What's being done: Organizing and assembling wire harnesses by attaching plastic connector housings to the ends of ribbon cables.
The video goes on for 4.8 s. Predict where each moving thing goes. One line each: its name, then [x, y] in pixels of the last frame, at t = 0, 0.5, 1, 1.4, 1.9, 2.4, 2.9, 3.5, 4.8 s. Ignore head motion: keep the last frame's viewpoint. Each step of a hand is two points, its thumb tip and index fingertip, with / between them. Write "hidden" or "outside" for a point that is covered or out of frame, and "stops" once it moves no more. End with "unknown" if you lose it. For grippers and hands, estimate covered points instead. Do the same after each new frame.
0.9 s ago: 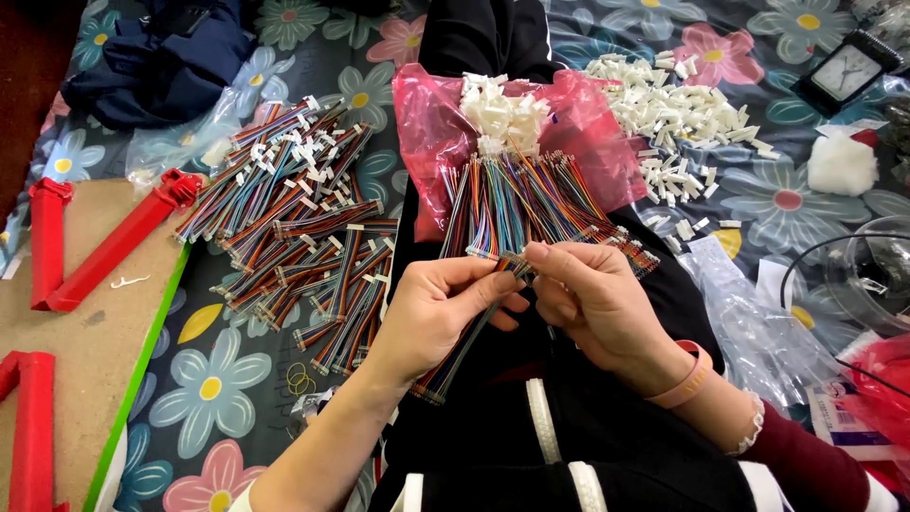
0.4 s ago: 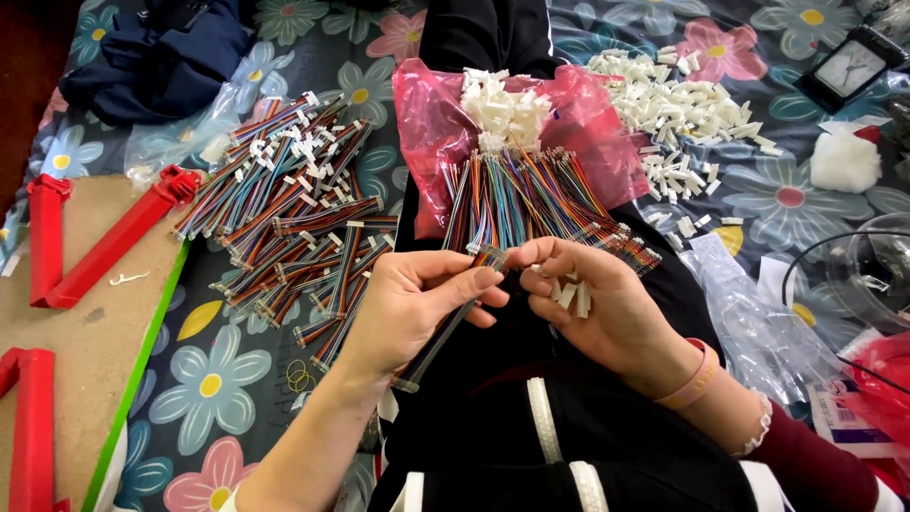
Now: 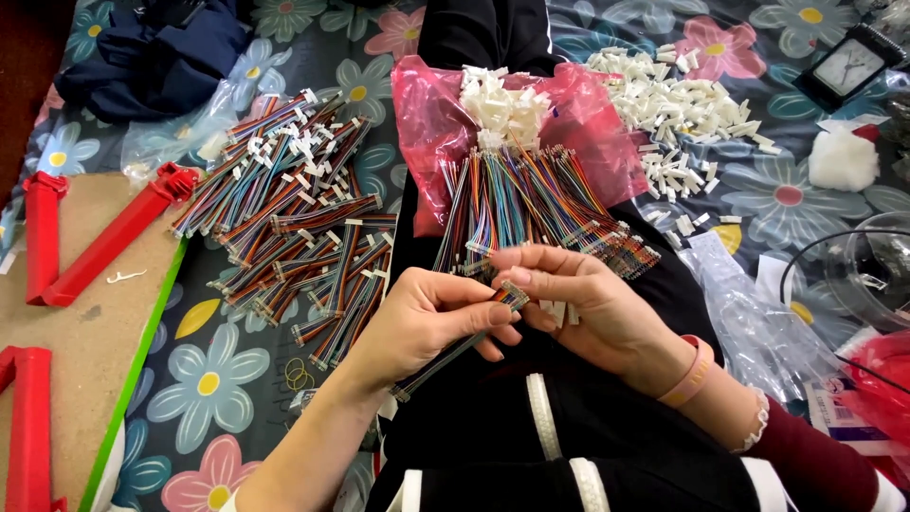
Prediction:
multicolored ribbon cable: [455, 348] [446, 339] [448, 357] [426, 343] [423, 341] [419, 339] [418, 341] [419, 340] [425, 328]
handful of white connector housings: [559, 310] [562, 326] [569, 324] [575, 322] hidden hidden hidden [554, 295] [550, 300]
left hand: [513, 316]/[517, 318] [503, 302]/[509, 303] [510, 348]/[516, 348] [485, 337]/[489, 342] [487, 334]/[487, 339] [479, 334]/[478, 340] [480, 336]/[483, 339] [482, 329]/[487, 331] [477, 315]/[482, 339]
right hand: [516, 280]/[498, 263] [513, 304]/[495, 282] [503, 315]/[485, 294] [516, 308]/[506, 304] [513, 311]/[498, 301] [503, 315]/[493, 300] [501, 313]/[494, 303] [501, 306]/[497, 300] [496, 305]/[498, 296]

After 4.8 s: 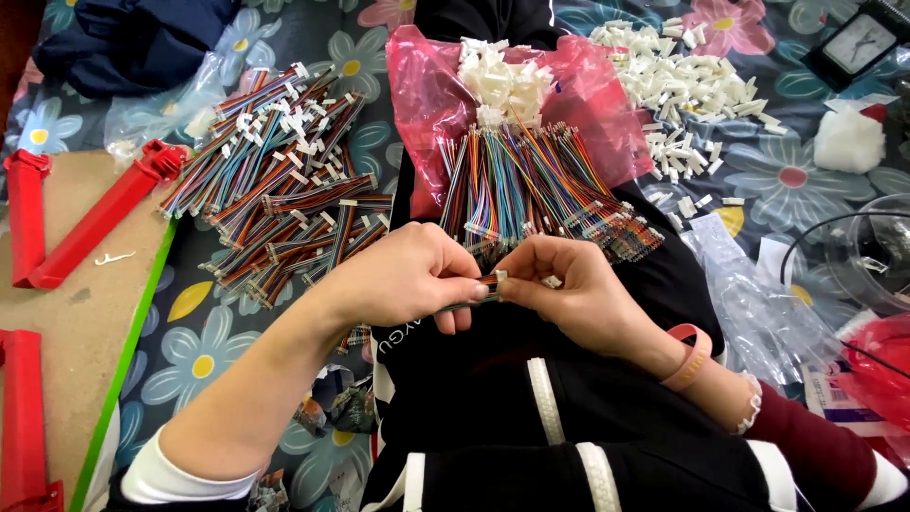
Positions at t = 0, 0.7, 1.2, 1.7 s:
multicolored ribbon cable: [424, 310] [425, 290] stops
white plastic connector housing: [500, 282] [505, 269] [507, 261] [508, 260]
handful of white connector housings: [552, 282] [561, 268] stops
left hand: [477, 297]/[482, 321] [478, 280]/[479, 295] [493, 275]/[491, 294] [488, 266]/[480, 279]
right hand: [497, 286]/[498, 277] [507, 271]/[506, 268] [507, 262]/[506, 257] [502, 261]/[501, 256]

